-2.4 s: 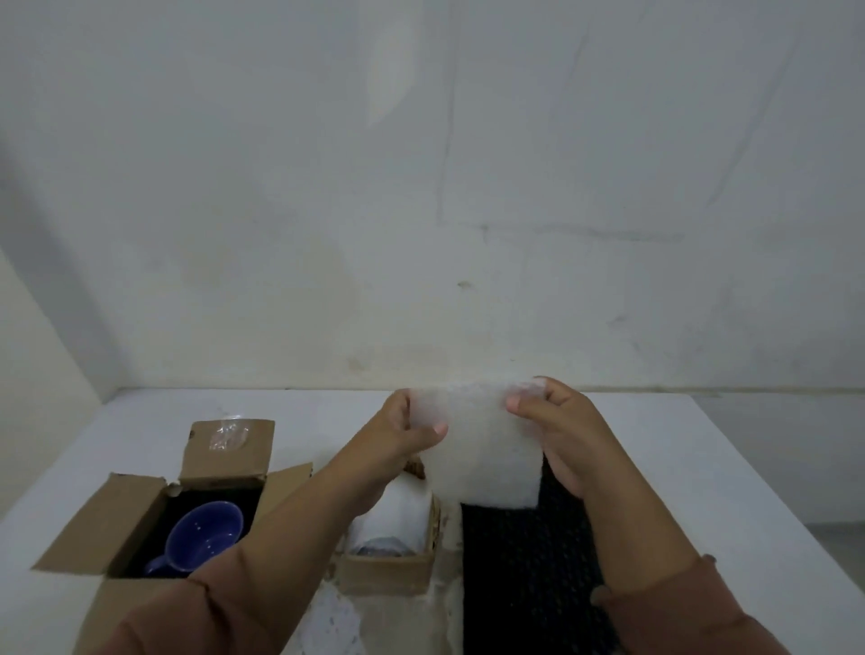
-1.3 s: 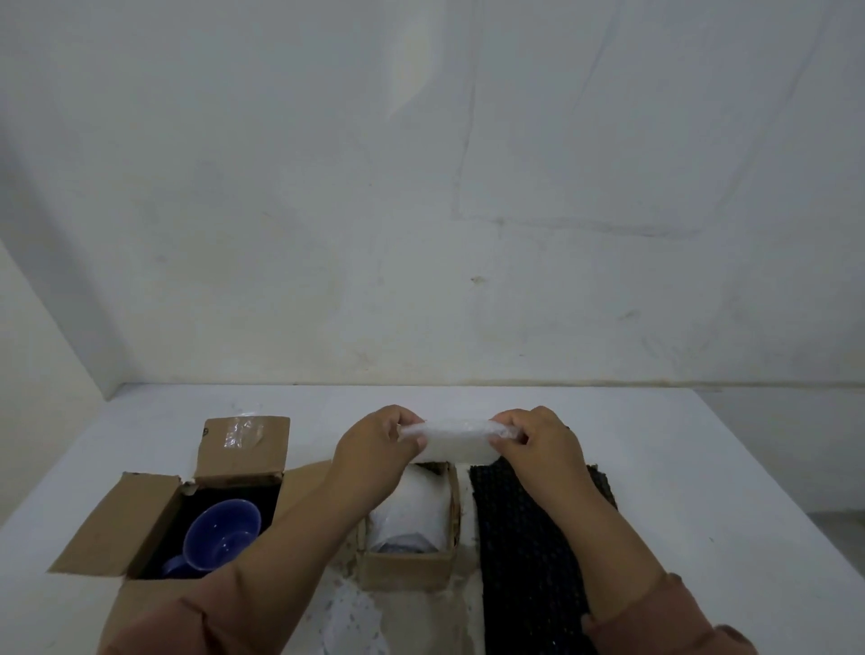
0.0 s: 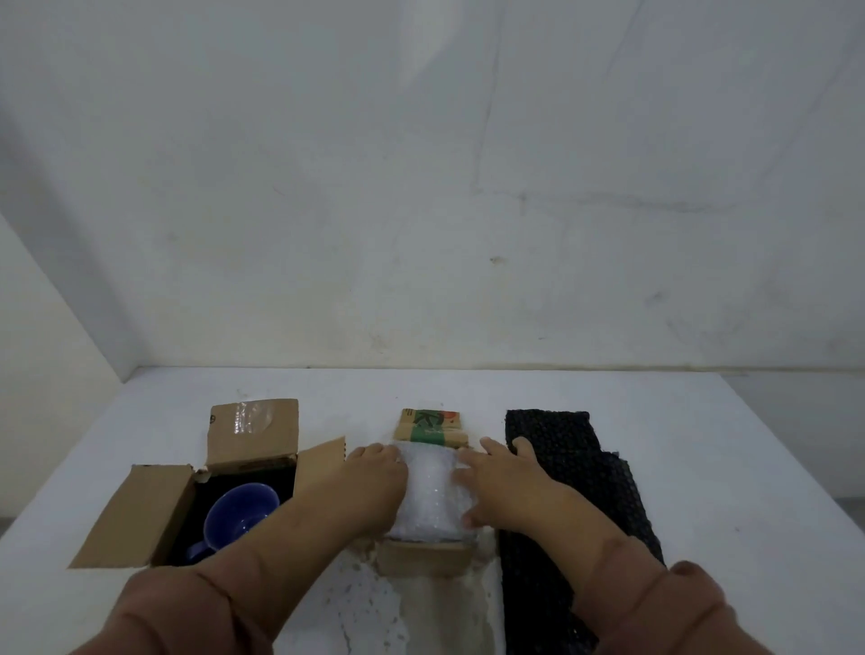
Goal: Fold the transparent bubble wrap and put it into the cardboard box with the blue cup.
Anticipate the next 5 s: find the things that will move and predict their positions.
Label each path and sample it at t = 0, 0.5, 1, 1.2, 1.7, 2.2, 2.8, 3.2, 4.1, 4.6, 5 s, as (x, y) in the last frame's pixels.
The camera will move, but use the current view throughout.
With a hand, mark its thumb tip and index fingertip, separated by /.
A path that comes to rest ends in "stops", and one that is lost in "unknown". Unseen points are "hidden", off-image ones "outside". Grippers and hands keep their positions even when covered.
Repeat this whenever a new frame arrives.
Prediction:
transparent bubble wrap: (432, 492) (427, 499) (430, 499) (431, 508) (435, 500) (432, 498) (426, 494) (423, 503) (439, 495) (455, 495) (456, 496)
small cardboard box with green-printed lid: (427, 544) (427, 544) (427, 544) (427, 544) (427, 544) (427, 544) (427, 544) (427, 544) (430, 539) (439, 501) (438, 488)
left hand: (386, 501)/(395, 458) (386, 502)/(404, 459) (399, 472)/(413, 450) (411, 503)/(433, 452) (414, 503)/(420, 448) (383, 502)/(398, 466) (413, 522)/(422, 435) (407, 530)/(419, 445) (395, 494)/(421, 439) (448, 515)/(472, 465) (447, 519)/(463, 459)
right hand: (461, 520)/(451, 472) (462, 506)/(442, 446) (456, 472)/(438, 457) (450, 515)/(439, 458) (458, 505)/(453, 460) (461, 536)/(466, 495) (434, 511)/(438, 446) (423, 528)/(428, 453) (462, 427)/(477, 411) (465, 427)/(477, 406) (463, 413)/(461, 402)

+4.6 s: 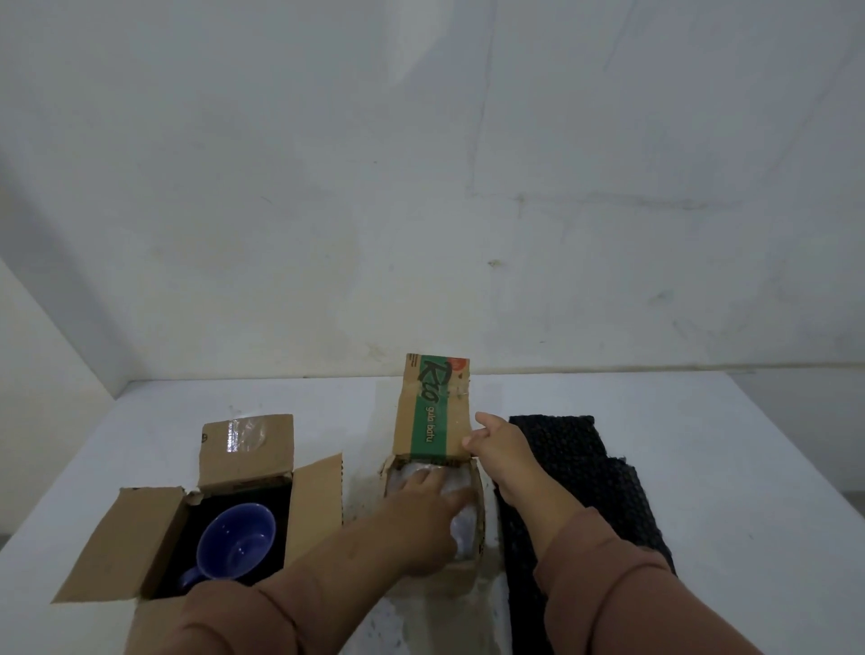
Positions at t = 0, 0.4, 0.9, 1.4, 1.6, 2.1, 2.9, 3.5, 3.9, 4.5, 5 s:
transparent bubble wrap: (457, 511) (458, 512) (429, 520) hidden hidden hidden hidden hidden hidden hidden hidden
small cardboard box with green-printed lid: (441, 520) (439, 507) (431, 535) (436, 538) (434, 537) (430, 539) (443, 545) (441, 513) (444, 498) stops
left hand: (450, 533)/(475, 479) (449, 537)/(465, 473) (370, 446)/(409, 478) (384, 500)/(418, 505) (394, 501)/(413, 479) (383, 545)/(382, 478) (395, 522)/(402, 508) (423, 475)/(414, 458) (434, 469)/(396, 433) (431, 490)/(406, 436) (430, 494)/(402, 438)
right hand: (466, 439)/(478, 415) (464, 425)/(461, 412) (474, 452)/(465, 450) (488, 498)/(464, 480) (477, 509)/(484, 508) (481, 526)/(481, 540) (485, 514)/(476, 534) (475, 446)/(478, 495) (442, 464)/(472, 443) (440, 485)/(467, 445) (445, 496)/(467, 451)

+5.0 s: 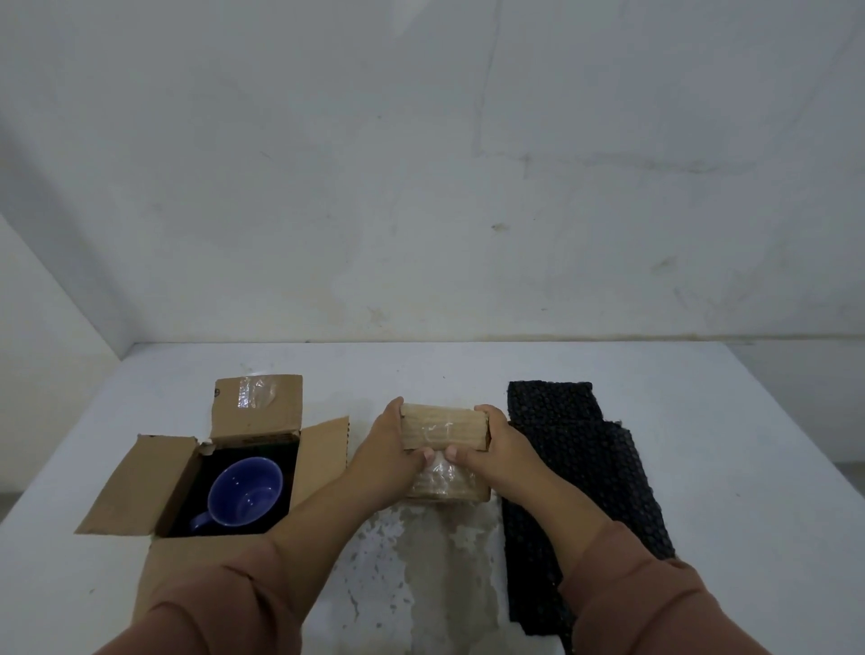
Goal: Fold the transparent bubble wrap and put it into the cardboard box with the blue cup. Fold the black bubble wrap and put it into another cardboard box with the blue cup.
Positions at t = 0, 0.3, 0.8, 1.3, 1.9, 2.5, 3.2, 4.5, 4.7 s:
black bubble wrap sheet: (588, 489) (588, 489) (588, 489) (575, 521) (581, 516) (584, 511) (578, 515) (473, 453) (396, 416)
left hand: (432, 449)/(405, 396) (415, 464)/(408, 411) (429, 474)/(413, 426) (536, 537)/(537, 508) (538, 489)/(533, 500) (541, 481)/(541, 496) (536, 486)/(540, 497) (465, 427)/(452, 426) (377, 397)/(379, 390)
right hand: (446, 450)/(468, 410) (460, 465)/(470, 411) (478, 482)/(470, 434) (600, 535)/(595, 497) (596, 544)/(596, 503) (622, 523)/(618, 504) (616, 531)/(608, 488) (506, 378)/(510, 375) (416, 386)/(432, 358)

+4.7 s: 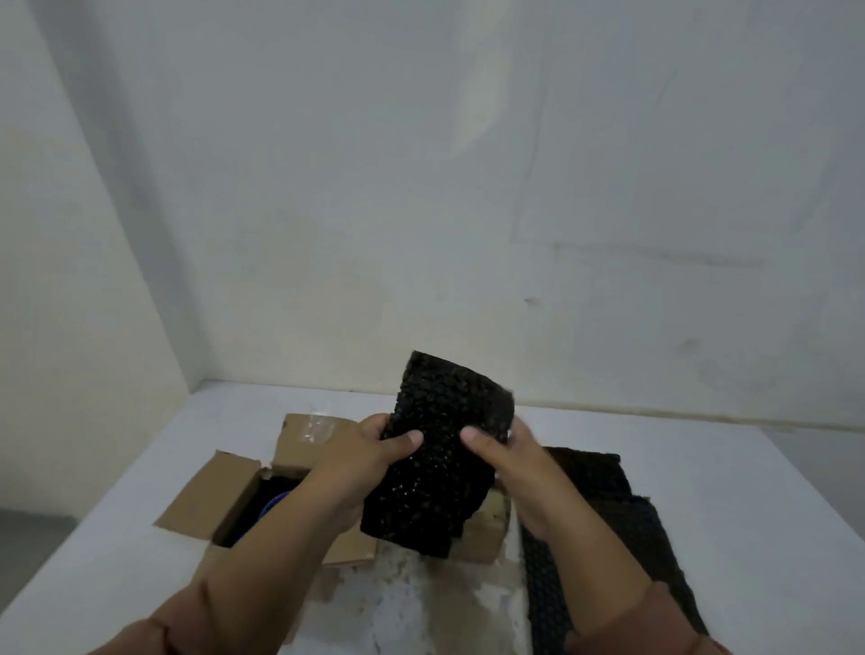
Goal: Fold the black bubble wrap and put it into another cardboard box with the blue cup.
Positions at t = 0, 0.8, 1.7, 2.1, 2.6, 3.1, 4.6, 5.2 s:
black bubble wrap sheet: (438, 454) (296, 460) (264, 548) (269, 548) (269, 551) (277, 552) hidden hidden
black bubble wrap sheet: (624, 560) (624, 560) (624, 560) (624, 560) (624, 560) (624, 560) (613, 586) (544, 507)
left hand: (424, 434)/(424, 430) (278, 459)/(287, 438) (246, 530)/(267, 530) (259, 530)/(276, 545) (255, 535)/(270, 546) (271, 561)/(261, 553) (590, 551)/(589, 552) (474, 439)/(459, 429)
right hand: (458, 427)/(471, 406) (322, 467)/(322, 420) (310, 531)/(289, 538) (313, 535)/(292, 546) (311, 535)/(290, 550) (308, 526)/(293, 532) (624, 588)/(621, 562) (621, 494)/(622, 475)

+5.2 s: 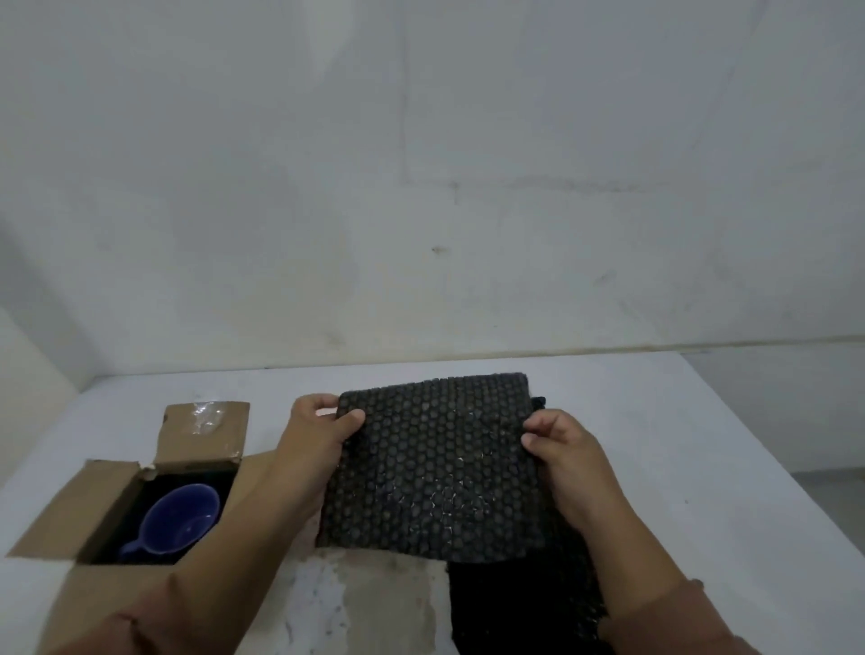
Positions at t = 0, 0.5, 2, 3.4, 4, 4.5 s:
black bubble wrap sheet: (435, 469) (260, 425) (97, 459) (119, 484) (120, 483) (169, 468)
left hand: (361, 408)/(349, 399) (230, 408)/(227, 431) (70, 454)/(94, 454) (116, 513)/(127, 513) (111, 509)/(128, 505) (178, 482)/(194, 480)
right hand: (521, 442)/(517, 424) (359, 372)/(334, 375) (210, 426)/(158, 437) (155, 491)/(155, 488) (158, 498)/(151, 490) (274, 408)/(262, 402)

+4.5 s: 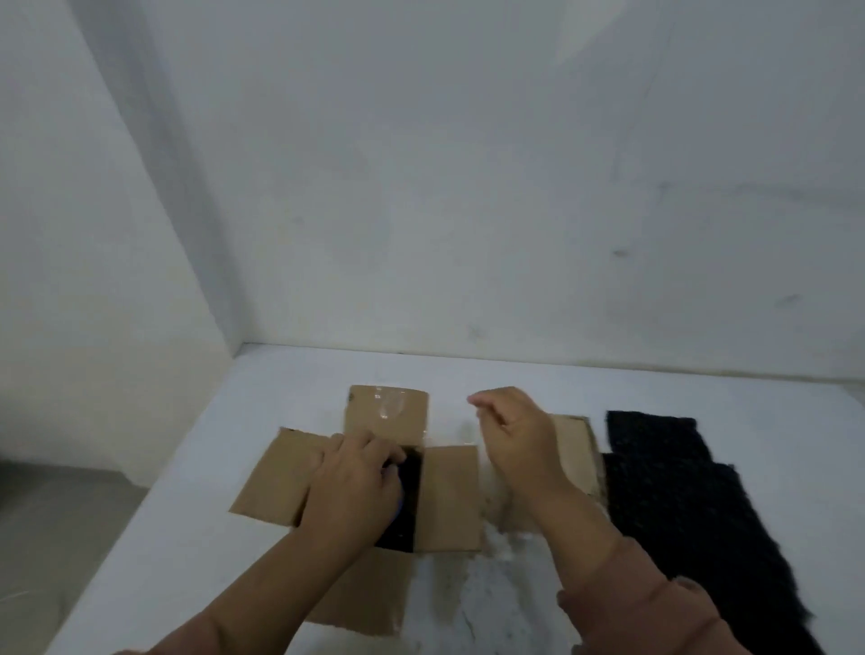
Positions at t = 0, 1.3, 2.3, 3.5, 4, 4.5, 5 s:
black bubble wrap sheet: (692, 533) (731, 560) (602, 454) (382, 424) (390, 419) (372, 461) (374, 473)
left hand: (391, 470)/(399, 469) (721, 539)/(706, 520) (523, 445)/(542, 435) (354, 425)/(355, 374) (362, 422)/(357, 410) (359, 443)/(363, 437) (340, 502)/(358, 484)
right hand: (486, 408)/(468, 400) (748, 568)/(730, 544) (675, 429)/(679, 429) (407, 374)/(396, 361) (424, 412)/(392, 402) (407, 459)/(398, 448) (396, 460)/(392, 450)

